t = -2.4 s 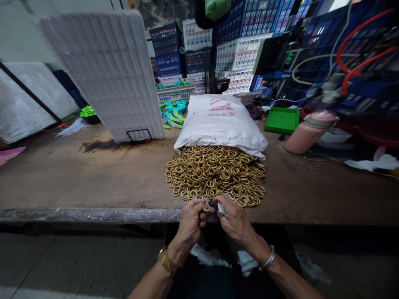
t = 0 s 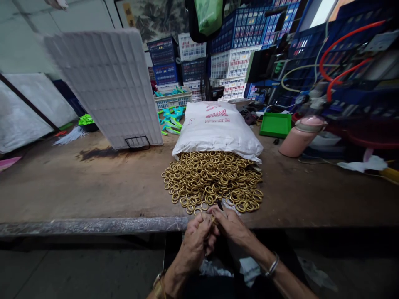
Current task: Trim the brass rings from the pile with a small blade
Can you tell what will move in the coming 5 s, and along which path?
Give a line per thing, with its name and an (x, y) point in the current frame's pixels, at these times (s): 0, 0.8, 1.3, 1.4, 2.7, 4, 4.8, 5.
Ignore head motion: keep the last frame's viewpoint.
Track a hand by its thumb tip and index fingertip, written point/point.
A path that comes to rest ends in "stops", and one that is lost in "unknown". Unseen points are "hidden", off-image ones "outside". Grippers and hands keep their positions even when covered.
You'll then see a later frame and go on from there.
handful of brass rings: (209, 227) (203, 222) (203, 224) (203, 226) (202, 235) stops
left hand: (208, 216)/(213, 228) (207, 215)/(207, 219) (210, 219)/(208, 226) (210, 218)/(207, 224) (209, 217)/(206, 224) (207, 217)/(208, 220) stops
right hand: (213, 209)/(212, 219) (212, 211)/(214, 217) (211, 211)/(215, 219) (211, 210)/(215, 219) (210, 212)/(210, 218) (207, 216)/(205, 218) stops

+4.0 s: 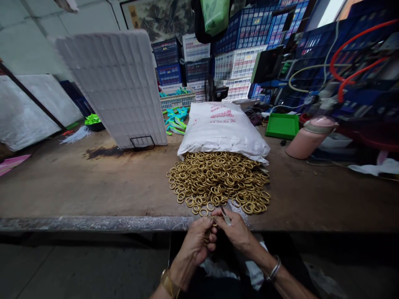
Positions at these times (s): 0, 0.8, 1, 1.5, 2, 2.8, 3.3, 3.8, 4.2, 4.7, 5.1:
small trimming knife: (226, 216) (226, 215) (226, 215) (227, 215) (226, 221) (206, 215) (204, 213) (214, 213) stops
handful of brass rings: (208, 236) (209, 236) (209, 237) (209, 236) (206, 237) (202, 246) (199, 238) (197, 235) (201, 233) stops
left hand: (214, 217)/(215, 220) (214, 216)/(214, 223) (214, 216)/(215, 222) (215, 219)/(216, 225) (212, 220)/(213, 222) (209, 241)/(208, 237) (201, 240)/(202, 229) (199, 218)/(199, 227) (202, 215)/(204, 221) (206, 218)/(206, 226) (208, 219)/(209, 226)
right hand: (214, 217)/(212, 218) (216, 217)/(213, 219) (216, 216)/(213, 219) (216, 217)/(213, 218) (218, 219)/(216, 226) (214, 221)/(204, 210) (207, 216)/(206, 214) (208, 214)/(211, 217) (209, 213)/(210, 218) stops

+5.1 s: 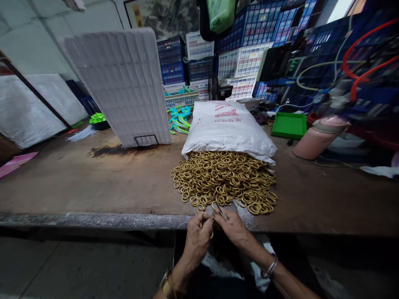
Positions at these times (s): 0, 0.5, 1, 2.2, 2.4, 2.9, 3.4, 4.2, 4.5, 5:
small trimming knife: (222, 213) (222, 215) (225, 215) (216, 219) (215, 221) (223, 211) (221, 217) (226, 213) (236, 207) (247, 224)
handful of brass rings: (210, 233) (211, 234) (210, 233) (208, 236) (207, 234) (212, 250) (212, 243) (212, 233) (205, 226) (183, 212)
brass ring: hidden hidden hidden hidden hidden (216, 225) (212, 225) (216, 218) (224, 213) (236, 233)
left hand: (214, 219)/(214, 225) (214, 217)/(214, 226) (212, 216)/(211, 223) (211, 218)/(209, 225) (211, 218)/(209, 225) (217, 228)/(216, 234) (215, 225)/(212, 231) (217, 219)/(216, 223) (209, 212)/(208, 212) (185, 199)/(185, 199)
right hand: (213, 212)/(214, 220) (213, 213)/(213, 219) (223, 216)/(221, 221) (226, 228)/(214, 219) (227, 229)/(216, 223) (230, 219)/(223, 215) (212, 215)/(213, 224) (217, 212)/(220, 223) (226, 206)/(230, 217) (236, 222)/(241, 235)

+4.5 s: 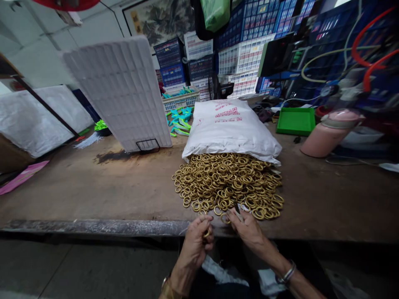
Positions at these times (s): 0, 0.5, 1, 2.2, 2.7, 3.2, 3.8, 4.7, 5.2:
small trimming knife: (238, 213) (251, 231) (255, 236) (256, 215) (254, 215) (262, 209) (242, 220) (250, 221) (248, 235)
handful of brass rings: (206, 233) (184, 218) (183, 224) hidden hidden hidden hidden hidden hidden
brass ring: (226, 219) (240, 240) (244, 245) hidden hidden hidden hidden hidden hidden
brass ring: hidden hidden hidden hidden hidden (254, 215) (229, 230) (236, 230) (234, 234)
left hand: (210, 219)/(210, 218) (185, 205)/(186, 205) (185, 211)/(186, 209) unknown
right hand: (228, 212)/(233, 223) (239, 229)/(245, 242) (244, 235)/(250, 248) (265, 220)/(253, 202) (266, 219)/(250, 205) (258, 209)/(254, 204) (229, 225)/(232, 230) (240, 227)/(243, 234) (237, 232)/(242, 243)

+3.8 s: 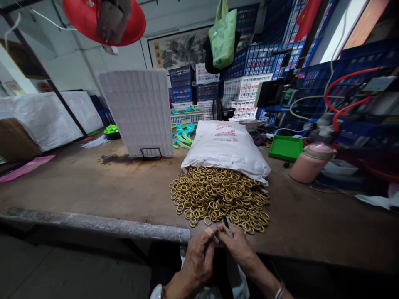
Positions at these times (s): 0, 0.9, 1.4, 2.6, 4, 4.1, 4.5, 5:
small trimming knife: (228, 228) (235, 230) (232, 244) (220, 250) (220, 221) (224, 221) (220, 229) (217, 234)
brass ring: (215, 236) (221, 237) (220, 242) (215, 243) (197, 242) hidden hidden hidden
left hand: (213, 245)/(221, 229) (218, 239)/(225, 242) (219, 245)/(219, 251) (219, 243)/(216, 253) (201, 226)/(201, 226) (205, 225)/(204, 223) (210, 234)/(210, 241) (208, 229)/(208, 240)
right hand: (215, 231)/(218, 237) (225, 234)/(227, 242) (222, 239)/(226, 252) (230, 259)/(221, 254) (213, 221)/(215, 228) (214, 221)/(216, 230) (211, 225)/(215, 235) (217, 236)/(215, 240)

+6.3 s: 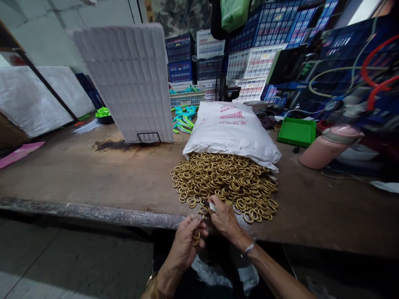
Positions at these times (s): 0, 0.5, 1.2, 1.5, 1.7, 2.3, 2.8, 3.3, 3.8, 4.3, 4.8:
small trimming knife: (210, 205) (219, 219) (220, 214) (213, 225) (211, 224) (212, 213) (207, 207) (216, 221) (217, 216) (210, 224) (204, 215)
brass ring: (196, 238) hidden hidden hidden hidden hidden (190, 245) hidden hidden hidden (181, 241)
brass ring: (196, 234) hidden hidden hidden hidden hidden (190, 243) hidden hidden hidden (181, 238)
brass ring: (203, 211) (209, 217) (209, 220) (205, 220) (204, 219) (214, 242) (192, 240) hidden hidden hidden (181, 236)
brass ring: hidden hidden hidden hidden hidden hidden hidden (205, 221) (205, 222) (202, 222) (182, 232)
left hand: (200, 217)/(201, 221) (208, 215)/(207, 225) (206, 220)/(208, 231) (205, 218)/(205, 225) (205, 219)/(204, 226) (209, 238)/(210, 250) (195, 225)/(198, 223) (204, 220)/(204, 228) (205, 222)/(206, 231) (203, 218)/(202, 229) (182, 218)/(185, 227)
right hand: (214, 209)/(209, 205) (214, 219)/(213, 220) (212, 217)/(213, 225) (219, 234)/(211, 231) (219, 233)/(210, 228) (221, 221)/(215, 216) (212, 211)/(211, 209) (207, 217)/(208, 223) (208, 216)/(209, 226) (216, 234)/(208, 233) (210, 220)/(205, 214)

